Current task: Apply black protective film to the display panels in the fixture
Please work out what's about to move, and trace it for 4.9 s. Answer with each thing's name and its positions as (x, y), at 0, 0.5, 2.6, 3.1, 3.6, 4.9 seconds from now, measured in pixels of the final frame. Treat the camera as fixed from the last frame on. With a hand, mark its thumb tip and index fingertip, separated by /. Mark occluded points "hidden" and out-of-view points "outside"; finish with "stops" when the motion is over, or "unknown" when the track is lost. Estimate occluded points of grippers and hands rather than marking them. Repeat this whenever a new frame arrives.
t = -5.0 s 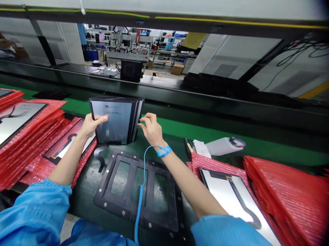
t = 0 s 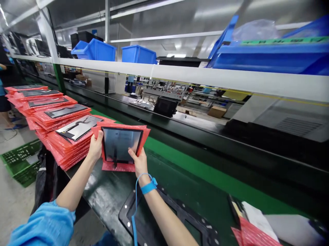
stack of display panels: (121, 145) (121, 147) (125, 146) (128, 146) (125, 145) (119, 142)
bunch of red bubble-wrap sleeves: (121, 142) (123, 144) hidden (42, 174) hidden hidden

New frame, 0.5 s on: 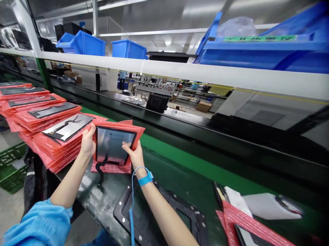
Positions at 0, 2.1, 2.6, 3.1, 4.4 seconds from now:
stack of display panels: (114, 146) (118, 144) (121, 143) (118, 143) (112, 141)
bunch of red bubble-wrap sleeves: (116, 142) hidden (30, 180) hidden hidden

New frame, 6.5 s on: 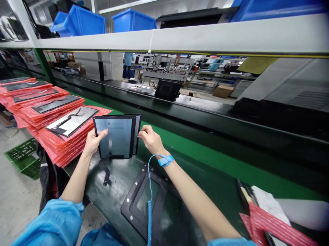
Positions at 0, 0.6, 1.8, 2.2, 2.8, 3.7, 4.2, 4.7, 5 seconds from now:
stack of display panels: (117, 136) hidden hidden hidden outside hidden hidden hidden hidden
stack of display panels: (72, 121) (72, 121) (72, 121) (72, 121) (72, 121) (72, 121) (78, 122) (84, 125) (97, 127)
bunch of red bubble-wrap sleeves: (72, 129) (72, 129) (72, 129) (72, 129) (72, 129) (72, 129) (81, 128) (86, 132) (99, 133)
right hand: (140, 134)/(138, 135) (248, 186)/(248, 188) unknown

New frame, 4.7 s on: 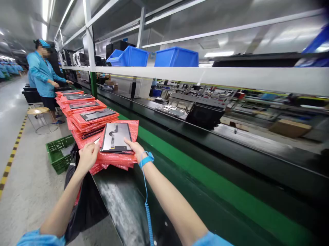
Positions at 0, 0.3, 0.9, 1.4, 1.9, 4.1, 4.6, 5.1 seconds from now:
stack of display panels: (116, 137) (128, 142) (151, 165) (160, 173) (160, 173) (142, 164) (146, 165) (131, 156)
bunch of red bubble-wrap sleeves: (118, 145) (131, 149) (167, 152) (171, 150) hidden (74, 171) hidden hidden
left hand: (99, 144)/(101, 149) (109, 155)/(111, 158) (144, 161)/(139, 150) (159, 149)/(158, 140) unknown
right hand: (125, 136)/(123, 140) (137, 143)/(136, 144) (162, 173)/(164, 170) (169, 172)/(170, 166) (166, 173)/(173, 162) (148, 168)/(153, 168) (148, 175)/(162, 165) (132, 188)/(148, 175)

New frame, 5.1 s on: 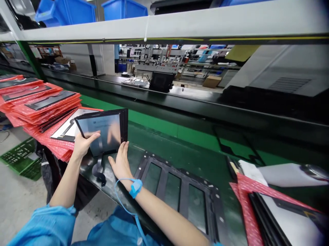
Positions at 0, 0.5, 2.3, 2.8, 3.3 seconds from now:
right hand: (111, 157)/(123, 142) (128, 135)/(125, 133) outside unknown

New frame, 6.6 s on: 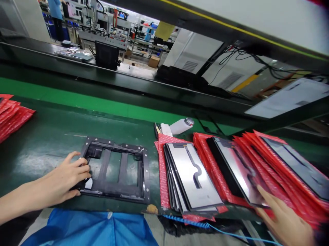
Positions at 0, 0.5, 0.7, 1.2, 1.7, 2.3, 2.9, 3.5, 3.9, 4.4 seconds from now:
single display panel: (242, 171) (194, 171) (174, 171) (120, 170) (117, 167) (116, 169) (116, 168) (115, 170) (113, 166) (112, 167)
left hand: (82, 190)/(91, 178) (86, 189)/(95, 170) (87, 189)/(92, 173) (84, 170)/(92, 154) (83, 170)/(90, 151) (82, 163)/(89, 150) (83, 166)/(93, 153) (85, 179)/(93, 154) (90, 163)/(93, 145) (98, 160)/(97, 138)

